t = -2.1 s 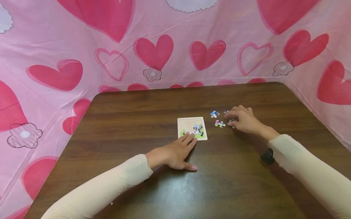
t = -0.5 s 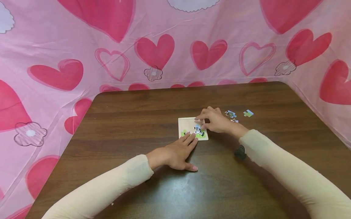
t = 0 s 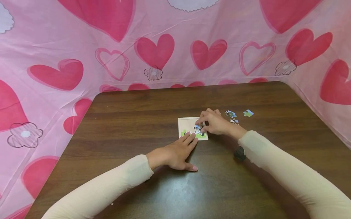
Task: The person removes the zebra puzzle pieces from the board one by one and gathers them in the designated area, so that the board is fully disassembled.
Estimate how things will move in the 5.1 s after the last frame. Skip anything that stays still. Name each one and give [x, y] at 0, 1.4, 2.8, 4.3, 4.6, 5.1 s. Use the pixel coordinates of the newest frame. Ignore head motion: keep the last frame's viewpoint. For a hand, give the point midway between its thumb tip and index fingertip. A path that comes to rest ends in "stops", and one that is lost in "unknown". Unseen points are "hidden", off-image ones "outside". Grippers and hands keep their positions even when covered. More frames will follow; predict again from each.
zebra puzzle piece with blue sky and stripes: [199, 128] [200, 122] [250, 122] hidden hidden hidden
right hand: [198, 129] [200, 123] [251, 123] [229, 120] [224, 120] [213, 120]

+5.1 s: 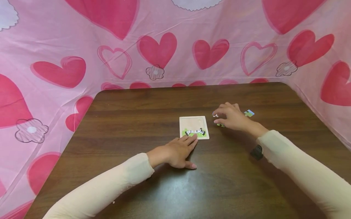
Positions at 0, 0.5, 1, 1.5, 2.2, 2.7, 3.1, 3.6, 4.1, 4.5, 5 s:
green corner puzzle piece with dark patch: [186, 133] [186, 133] [186, 133] [186, 132] [187, 132] [187, 129] [193, 123] [208, 124] [223, 130] [225, 133] [225, 134]
right hand: [214, 120] [205, 121] [193, 124] [187, 131] [188, 132] [187, 128] [193, 122] [209, 122] [224, 127] [227, 131] [224, 129]

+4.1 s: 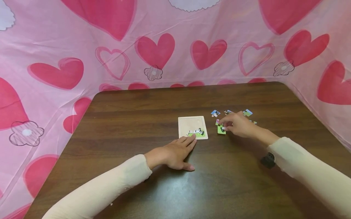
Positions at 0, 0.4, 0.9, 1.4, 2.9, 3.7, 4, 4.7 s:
grass edge puzzle piece with zebra legs: [193, 133] [193, 133] [193, 133] [193, 133] [193, 133] [194, 132] [200, 130] [225, 127]
right hand: [222, 127] [225, 131] [223, 129] [207, 127] [194, 134] [196, 133] [201, 130] [227, 126]

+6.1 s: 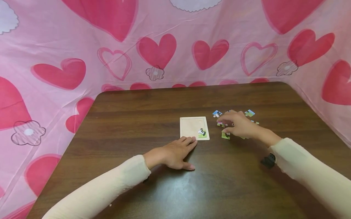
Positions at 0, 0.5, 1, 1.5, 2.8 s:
right hand: [221, 128] [205, 132] [201, 135] [201, 136] unknown

